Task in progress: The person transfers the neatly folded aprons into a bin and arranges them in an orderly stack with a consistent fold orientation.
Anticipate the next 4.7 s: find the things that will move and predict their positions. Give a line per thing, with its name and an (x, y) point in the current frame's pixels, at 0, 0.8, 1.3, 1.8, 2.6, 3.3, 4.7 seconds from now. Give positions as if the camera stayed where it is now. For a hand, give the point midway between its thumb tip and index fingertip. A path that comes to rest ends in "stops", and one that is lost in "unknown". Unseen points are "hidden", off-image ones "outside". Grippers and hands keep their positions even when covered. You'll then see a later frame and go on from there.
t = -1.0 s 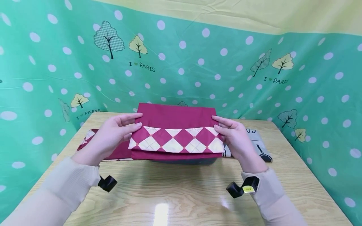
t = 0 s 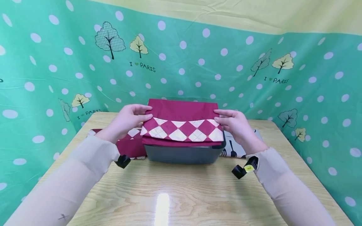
burgundy apron with white diamond band: (183, 122) (184, 121) (185, 120) (181, 136) stops
left hand: (149, 112) (151, 109) (152, 108) (152, 114) (152, 111) (156, 116) (170, 146)
right hand: (214, 114) (214, 111) (214, 112) (214, 121) (216, 117) (226, 115) (237, 134)

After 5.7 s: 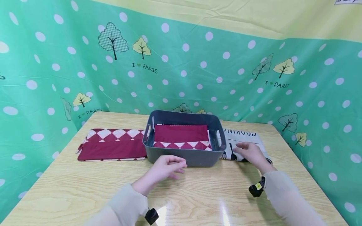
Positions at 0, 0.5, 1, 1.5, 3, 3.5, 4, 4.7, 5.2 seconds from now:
light gray COOKING utensil-print apron: (242, 141) (242, 141) (242, 141) (242, 141) (248, 154) (249, 157) (249, 160) (250, 166) (251, 171)
left hand: (183, 164) (188, 167) (192, 171) (194, 172) (200, 174) (204, 175) (209, 176) (213, 176) (216, 177)
right hand: (234, 148) (233, 153) (231, 157) (232, 158) (238, 170) (239, 175) (240, 178) (241, 184) (243, 191)

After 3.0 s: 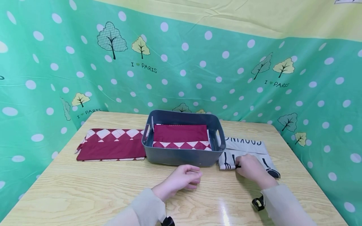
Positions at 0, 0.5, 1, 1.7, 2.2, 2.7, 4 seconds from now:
light gray COOKING utensil-print apron: (247, 154) (248, 157) (249, 160) (249, 166) (250, 171) (251, 175) (250, 178)
left hand: (200, 174) (204, 175) (209, 176) (213, 176) (215, 177) stops
right hand: (237, 170) (239, 174) (239, 178) (240, 184) (243, 191) (242, 195) (240, 177)

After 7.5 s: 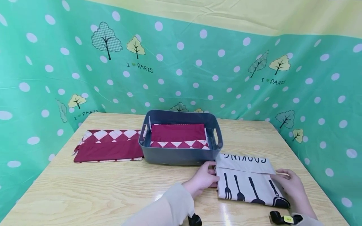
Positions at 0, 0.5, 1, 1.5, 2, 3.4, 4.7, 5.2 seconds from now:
light gray COOKING utensil-print apron: (248, 178) (248, 178) (249, 178) (251, 178) (255, 177) (261, 173) (245, 167) (238, 163)
left hand: (218, 172) (221, 176) (221, 177) (223, 174) (227, 174) (234, 170) (214, 159) (206, 150)
right hand: (273, 173) (272, 169) (271, 168) (274, 167) (277, 168) (285, 164) (272, 156) (266, 154)

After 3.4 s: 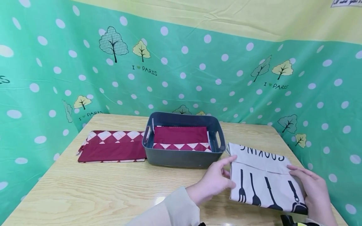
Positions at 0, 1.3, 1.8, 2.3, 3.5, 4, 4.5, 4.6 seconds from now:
light gray COOKING utensil-print apron: (264, 176) (248, 169) (240, 165) (233, 162) (212, 158) (204, 156) (198, 150) (197, 149)
left hand: (236, 172) (217, 161) (209, 152) (201, 148) (179, 146) (171, 145) (165, 141) (164, 140)
right hand: (288, 168) (274, 160) (269, 157) (262, 154) (242, 151) (234, 148) (228, 142) (227, 141)

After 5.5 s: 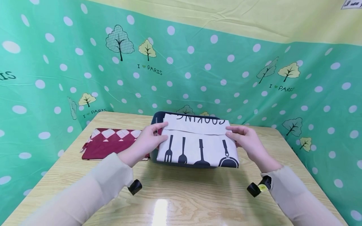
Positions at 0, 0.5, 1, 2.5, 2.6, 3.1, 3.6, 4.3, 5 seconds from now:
light gray COOKING utensil-print apron: (197, 139) (194, 132) (194, 128) (188, 138) stops
left hand: (165, 130) (162, 122) (163, 117) (160, 118) (160, 118) (159, 119) (155, 122) (151, 131) (138, 132)
right hand: (225, 130) (223, 123) (224, 119) (218, 123) (218, 123) (217, 121) (215, 122) (202, 133) (187, 148)

